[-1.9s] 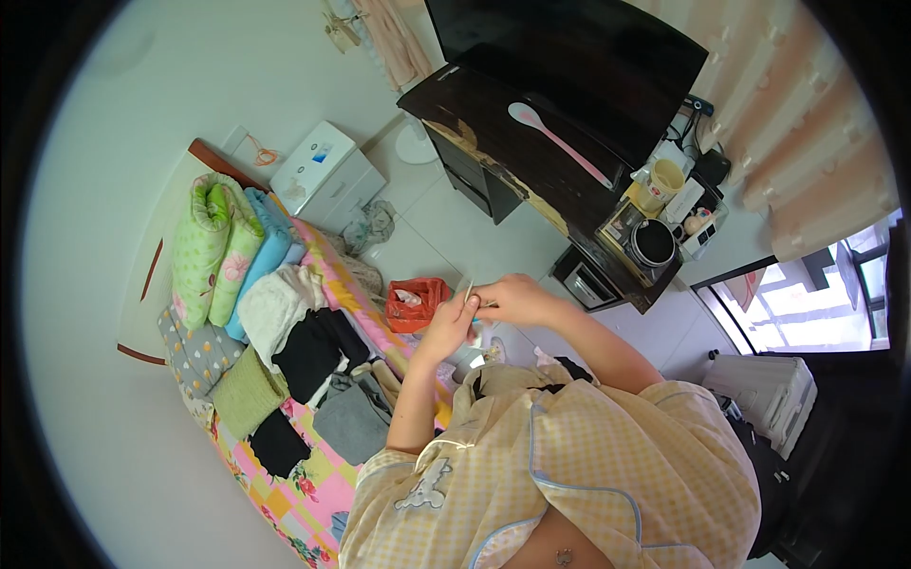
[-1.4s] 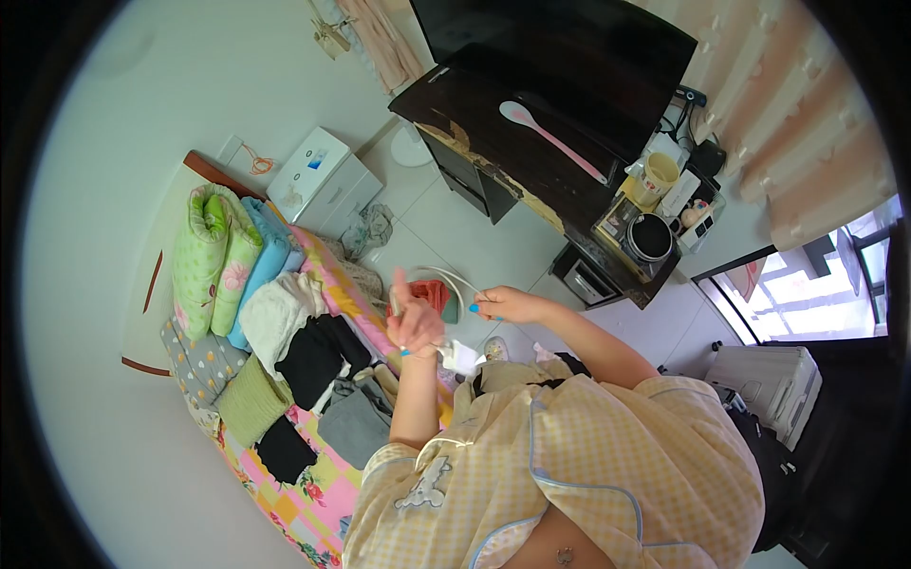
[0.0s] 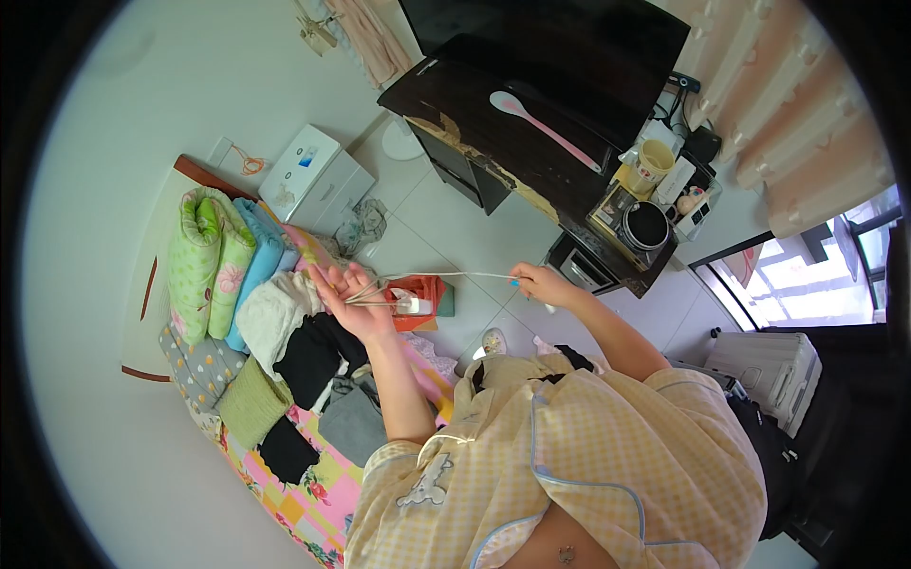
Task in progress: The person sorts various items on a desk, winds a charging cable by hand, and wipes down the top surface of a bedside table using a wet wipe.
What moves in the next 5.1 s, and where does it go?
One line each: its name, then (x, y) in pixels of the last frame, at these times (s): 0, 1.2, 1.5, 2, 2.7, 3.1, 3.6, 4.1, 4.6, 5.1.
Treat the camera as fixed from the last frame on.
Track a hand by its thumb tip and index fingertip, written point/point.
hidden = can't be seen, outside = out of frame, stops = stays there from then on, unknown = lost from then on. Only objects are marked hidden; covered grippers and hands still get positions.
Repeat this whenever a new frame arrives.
white charger with cable: (406, 296) (474, 302) (489, 296) (502, 251) (574, 246) (685, 204) (701, 198) (696, 181) (698, 183) (694, 191)
left hand: (322, 290)/(316, 264) (451, 279)/(474, 303) (484, 271)/(483, 309) (495, 255)/(491, 256) (575, 218)/(582, 206) (693, 171)/(691, 160) (715, 204)/(709, 186) (697, 170)/(687, 171) (707, 179)/(693, 176) (702, 177)/(693, 181)
right hand: (517, 281)/(507, 280) (523, 263)/(509, 267) (511, 290)/(496, 247) (521, 242)/(508, 232) (589, 230)/(581, 221) (689, 212)/(673, 209) (701, 203)/(694, 198) (683, 212)/(676, 218) (673, 209)/(668, 207) (681, 213)/(681, 210)

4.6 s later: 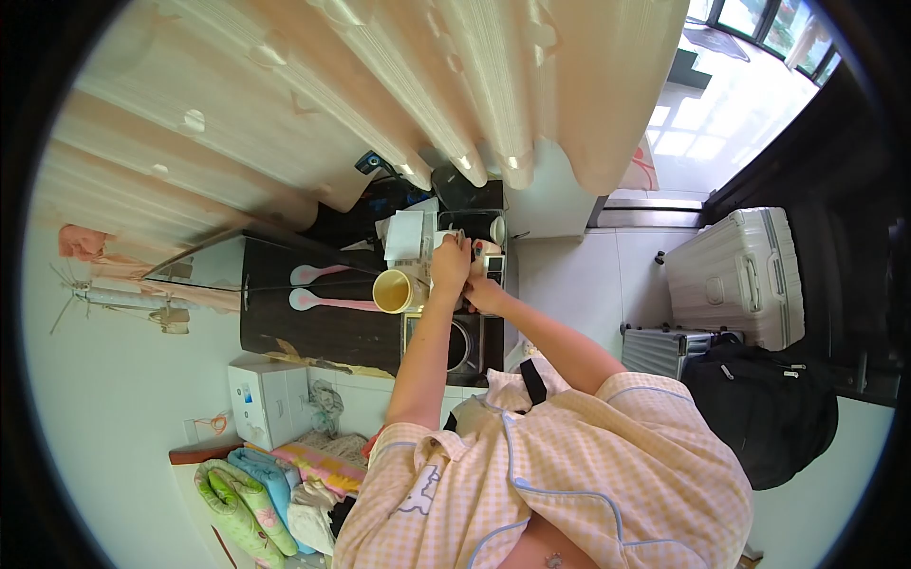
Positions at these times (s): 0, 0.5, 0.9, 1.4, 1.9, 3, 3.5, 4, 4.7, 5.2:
white charger with cable: (463, 250) (473, 252) (474, 257) (475, 263) stops
left hand: (467, 238)/(455, 245) (468, 230)/(466, 241) (473, 244)/(460, 237) (481, 277)/(456, 244) (410, 375)/(411, 368) (293, 442)/(290, 437) (261, 412)/(259, 409) (247, 428)/(248, 428) (248, 411)/(246, 410) (248, 402)/(247, 401)
right hand: (462, 295)/(462, 291) (473, 291)/(474, 284) (473, 291)/(475, 282) (482, 282)/(477, 265) (474, 298)/(474, 268) (289, 434)/(285, 435) (256, 405)/(256, 405) (251, 385)/(253, 385) (241, 390)/(240, 388) (241, 395)/(239, 394)

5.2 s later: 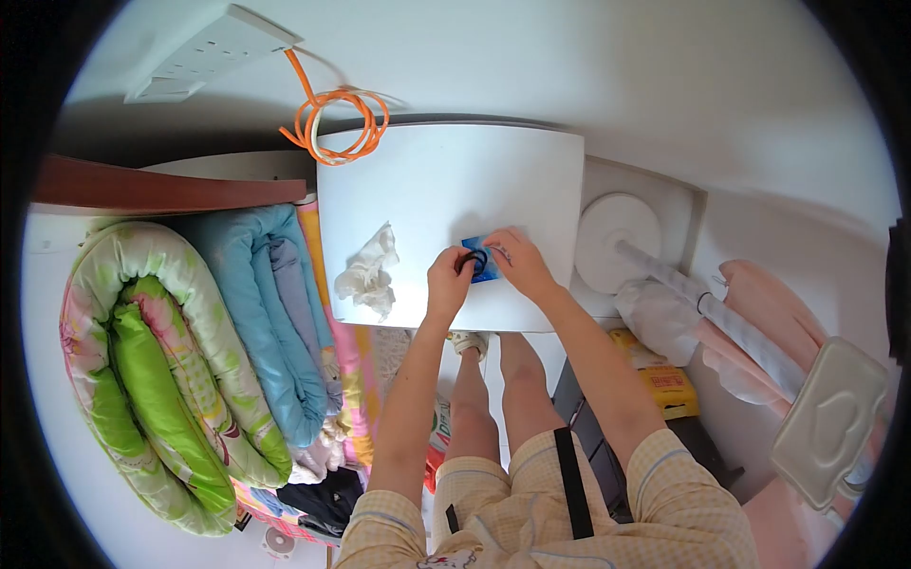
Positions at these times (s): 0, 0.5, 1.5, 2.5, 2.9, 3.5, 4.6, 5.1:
black hair tie: (470, 262) (444, 360) (511, 560) outside outside outside outside hidden
black hair tie: (477, 260) (447, 362) outside outside outside outside outside hidden
blue and white sachet: (488, 257) (501, 261) (547, 548) outside outside outside outside hidden
left hand: (466, 262)/(467, 254) (445, 355)/(452, 344) (534, 563)/(529, 556) outside outside outside outside outside
right hand: (492, 255)/(493, 240) (512, 269)/(520, 245) outside outside outside outside outside outside

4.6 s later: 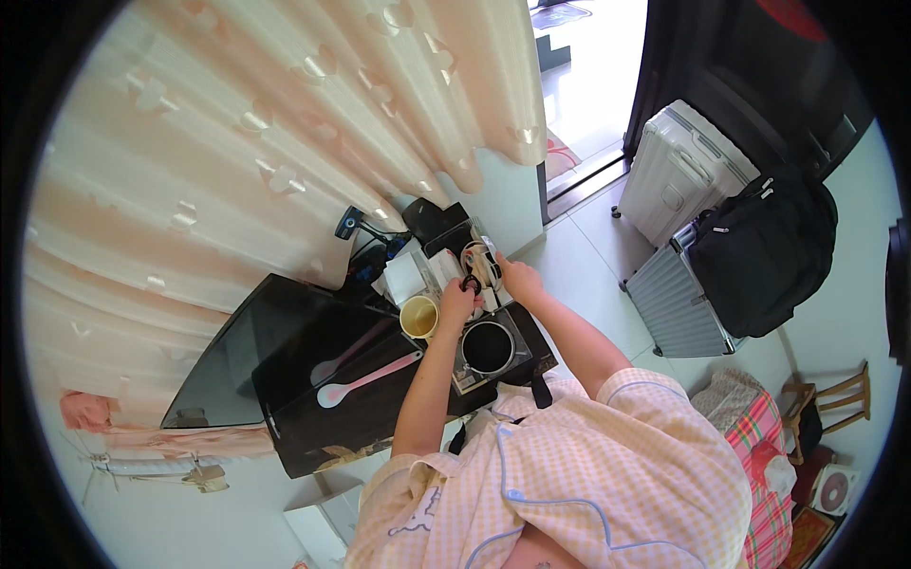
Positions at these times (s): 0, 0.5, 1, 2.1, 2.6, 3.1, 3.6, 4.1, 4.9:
white wet wipe: (347, 561) (347, 561) (347, 561) (347, 561) (347, 561) (345, 564) (330, 560) (329, 557) (333, 543)
left hand: (473, 285)/(472, 284) (478, 302)/(472, 290) (356, 452)/(350, 441) (353, 568)/(355, 566) outside outside outside outside (331, 554)/(334, 552)
right hand: (507, 276)/(499, 252) (468, 287)/(464, 276) (346, 450)/(350, 449) (314, 535)/(316, 537) (328, 550)/(328, 550) (333, 559)/(331, 560) (318, 556)/(319, 554) (309, 546)/(314, 547) (310, 543)/(318, 544)

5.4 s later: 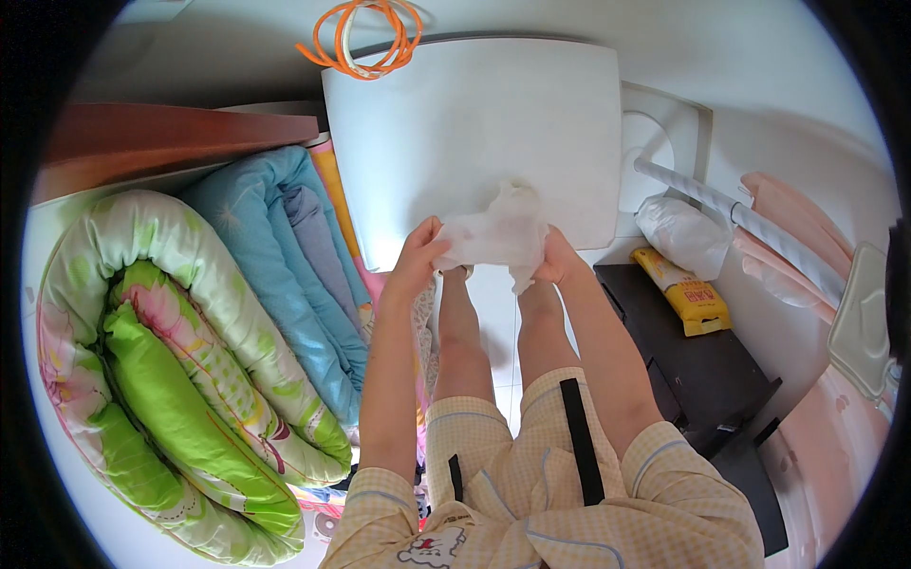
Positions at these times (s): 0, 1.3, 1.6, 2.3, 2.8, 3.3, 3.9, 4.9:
white wet wipe: (495, 236) (526, 262) (497, 274) (463, 297) (466, 279) (466, 278) (463, 301) (452, 211)
left hand: (450, 237)/(432, 240) (512, 246)/(510, 233) (469, 256)/(470, 251) (437, 336)/(433, 317) (422, 283)/(430, 263) (429, 274)/(436, 265) (420, 315)/(422, 295) (432, 247)/(429, 220)
right hand: (525, 215)/(502, 216) (535, 230)/(537, 200) (507, 270)/(500, 226) (501, 295)/(495, 287) (516, 264)/(484, 247) (504, 283)/(505, 265) (491, 300)/(492, 291) (484, 215)/(499, 207)

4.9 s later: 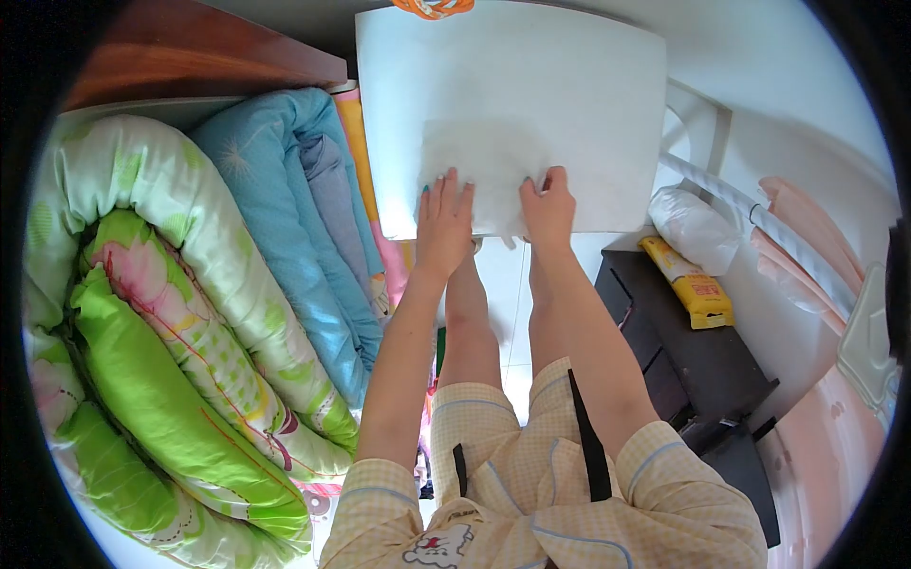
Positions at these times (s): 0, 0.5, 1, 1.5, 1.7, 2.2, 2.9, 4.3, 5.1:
white wet wipe: (487, 178) (461, 158) (569, 192) (576, 174) (556, 179) (642, 111) (635, 202) (651, 64) (622, 38)
left hand: (462, 215)/(463, 185) (409, 207)/(403, 192) (465, 201)/(464, 184) (496, 196)/(495, 180) (493, 193)/(490, 176) (520, 187)/(516, 167) (514, 189)/(513, 167) (514, 193)/(511, 166) (516, 200)/(510, 167)
right hand: (526, 184)/(541, 178) (465, 198)/(463, 171) (553, 212)/(562, 182) (546, 191)/(562, 163) (532, 206)/(541, 174) (610, 113)/(645, 97) (605, 211)/(638, 192) (612, 64)/(650, 51) (596, 55)/(617, 27)

